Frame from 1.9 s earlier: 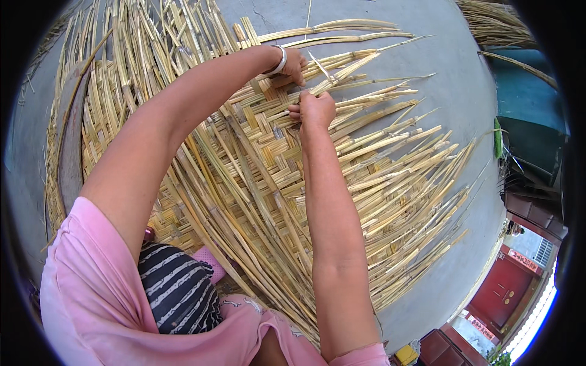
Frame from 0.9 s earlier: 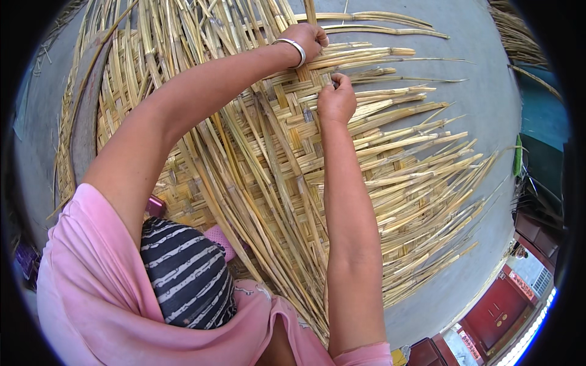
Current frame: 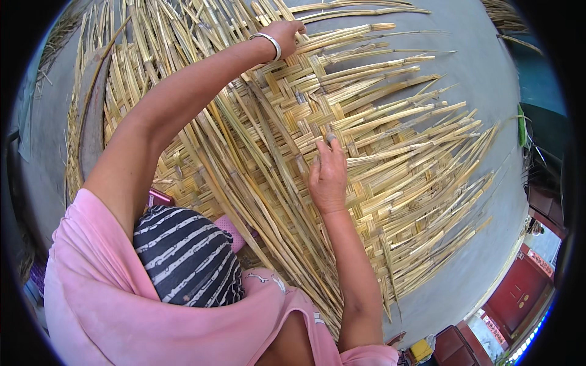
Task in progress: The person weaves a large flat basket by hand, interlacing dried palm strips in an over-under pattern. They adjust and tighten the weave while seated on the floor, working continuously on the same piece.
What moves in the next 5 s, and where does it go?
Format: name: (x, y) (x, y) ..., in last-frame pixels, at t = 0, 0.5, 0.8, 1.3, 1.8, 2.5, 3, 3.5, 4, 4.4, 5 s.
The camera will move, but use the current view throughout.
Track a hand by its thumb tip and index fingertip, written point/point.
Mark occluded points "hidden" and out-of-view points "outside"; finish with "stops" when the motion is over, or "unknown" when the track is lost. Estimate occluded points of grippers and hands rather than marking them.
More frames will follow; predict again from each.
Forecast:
long tapered palm strip: hidden (394, 265) (390, 269) (403, 281) (413, 237) (424, 203) (425, 209) (425, 205) (425, 208) (412, 234) (392, 269)
wide split palm strip: hidden hidden hidden hidden hidden (406, 225) (409, 218) (415, 221) (423, 240) (423, 235) (410, 227)
left hand: (290, 39)/(302, 30) (289, 64)/(301, 45) (294, 95)/(306, 79) (381, 237)/(394, 230) (384, 236)/(382, 228) (388, 230)/(383, 219) (392, 232)/(384, 228) (392, 231)/(385, 222) (383, 229)/(389, 220) (382, 228)/(388, 226) (382, 224)/(395, 216)
right hand: (318, 161)/(320, 140) (391, 279)/(395, 269) (387, 274)/(383, 268) (408, 282)/(406, 276) (452, 251)/(457, 243) (412, 218)/(411, 218) (417, 212)/(411, 210) (419, 218)/(413, 213) (421, 239)/(412, 231) (430, 245)/(423, 229) (400, 264)/(396, 263)

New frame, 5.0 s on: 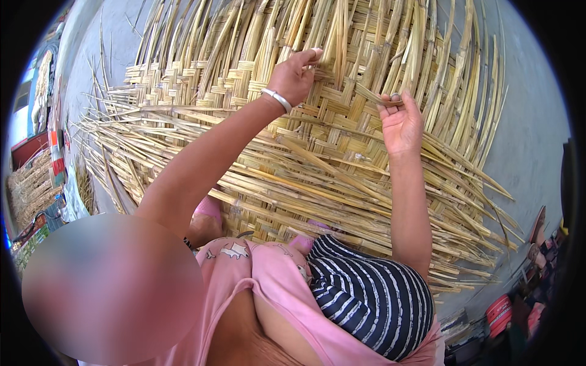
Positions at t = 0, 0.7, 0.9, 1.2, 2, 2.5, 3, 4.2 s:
long tapered palm strip: (403, 106) (409, 111) (432, 116) (436, 134) (438, 148) stops
wide split palm strip: (342, 32) (342, 32) (342, 32) (342, 24) (334, 14) (321, 16) outside (220, 61)
left hand: (313, 71)/(317, 51) (308, 92)/(324, 79) (310, 91)/(323, 79) (337, 61)/(347, 50) (333, 79)/(332, 68) (327, 82)/(321, 77) (328, 79)/(322, 75) (333, 75)/(325, 73)
right hand: (407, 91)/(404, 95) (411, 80)/(405, 89) (496, 100)/(485, 99) (516, 197)/(509, 188) (396, 142)/(392, 138) stops

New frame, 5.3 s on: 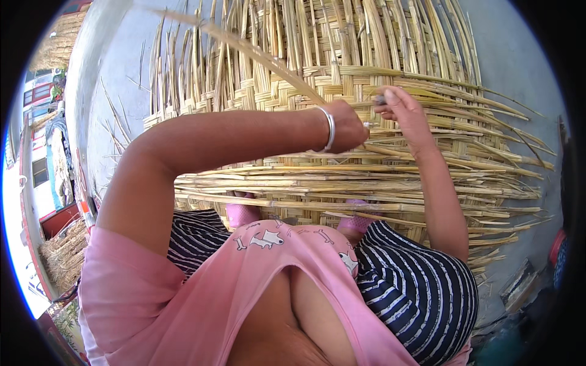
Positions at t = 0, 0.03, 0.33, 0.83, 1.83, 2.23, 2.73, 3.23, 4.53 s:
wide split palm strip: (256, 55) (268, 54) (361, 56) (375, 59) (366, 66) (366, 73) (371, 69) (369, 69) (392, 40)
left hand: (347, 127)/(344, 120) (349, 144)/(348, 137) (351, 177)/(361, 173) (361, 117)/(364, 124) (349, 130)/(348, 138) (348, 141)/(345, 149) (346, 136)/(347, 143) (345, 130)/(350, 138) (324, 107)/(325, 112)
right hand: (388, 93)/(378, 93) (380, 91)/(368, 93) (356, 95)/(344, 98) (367, 64)/(363, 70) (346, 114)/(347, 112) (347, 115)/(349, 114) (352, 103)/(354, 106) (347, 111)/(345, 112) (336, 84)/(336, 87)

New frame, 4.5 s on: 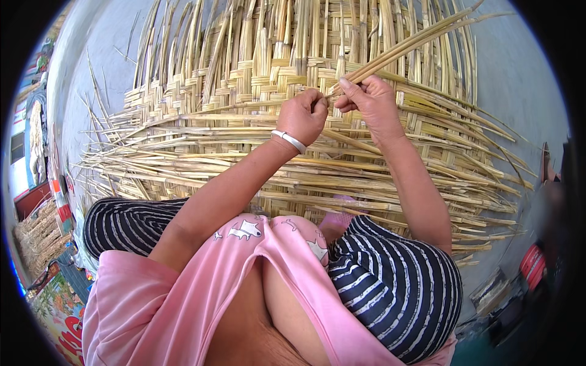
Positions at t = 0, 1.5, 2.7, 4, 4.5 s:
wide split palm strip: (403, 48) (377, 41) (360, 55) (339, 31) (326, 32)
left hand: (323, 100)/(323, 105) (333, 141)/(337, 147) (339, 137)/(335, 148) (317, 78)/(318, 70) (317, 70)/(315, 64)
right hand: (342, 80)/(340, 82) (347, 105)/(345, 109) (340, 116)/(339, 117) (329, 51)/(335, 56) (324, 53)/(328, 57)

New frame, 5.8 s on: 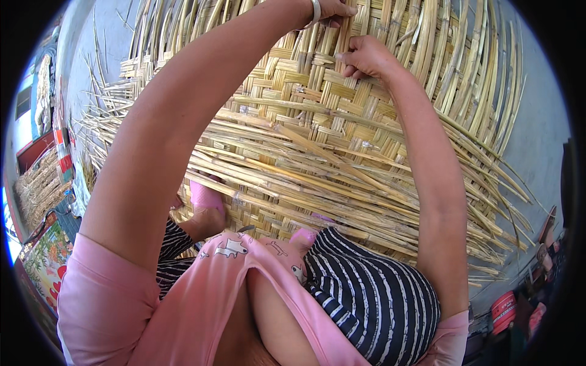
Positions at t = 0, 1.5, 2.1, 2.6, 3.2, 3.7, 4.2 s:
wide split palm strip: (347, 16) (351, 13) (358, 9) (350, 13) (364, 19) stops
left hand: (355, 13)/(350, 14) (359, 14)/(356, 15) (362, 14)/(361, 14) (355, 14)/(355, 14) (369, 16)/(371, 11) (375, 6)/(371, 6) (375, 12)/(372, 11)
right hand: (337, 55)/(343, 56) (349, 63)/(354, 59) (350, 64)/(352, 62) (347, 66)/(352, 64) (348, 60)/(355, 55) (343, 59)/(350, 62) (342, 60)/(351, 59)

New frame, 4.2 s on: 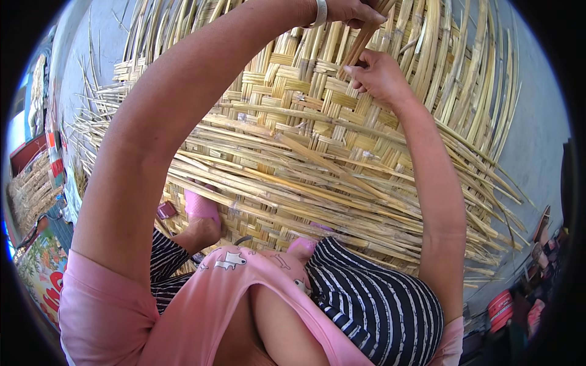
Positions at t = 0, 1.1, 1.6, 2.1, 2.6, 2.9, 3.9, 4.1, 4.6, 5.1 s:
wide split palm strip: (371, 25) (372, 27) (376, 29) (372, 30) (376, 30) (367, 30) (360, 28) (359, 26) (358, 30) (363, 26)
left hand: (382, 21)/(378, 20) (382, 22)/(380, 20) (319, 95)/(329, 77) (323, 90)/(331, 78) (333, 84)/(330, 77) (334, 83)/(330, 77) (361, 27)/(358, 31) (360, 29)/(357, 31) (359, 40)/(353, 40) (359, 40)/(353, 36)
right hand: (345, 68)/(353, 67) (343, 67)/(350, 70) (347, 70)/(354, 69) (349, 69)/(354, 69) (350, 63)/(353, 66) (346, 69)/(351, 73) (346, 73)/(348, 75) (345, 62)/(348, 66) (348, 72)/(346, 73) (381, 83)/(381, 71)

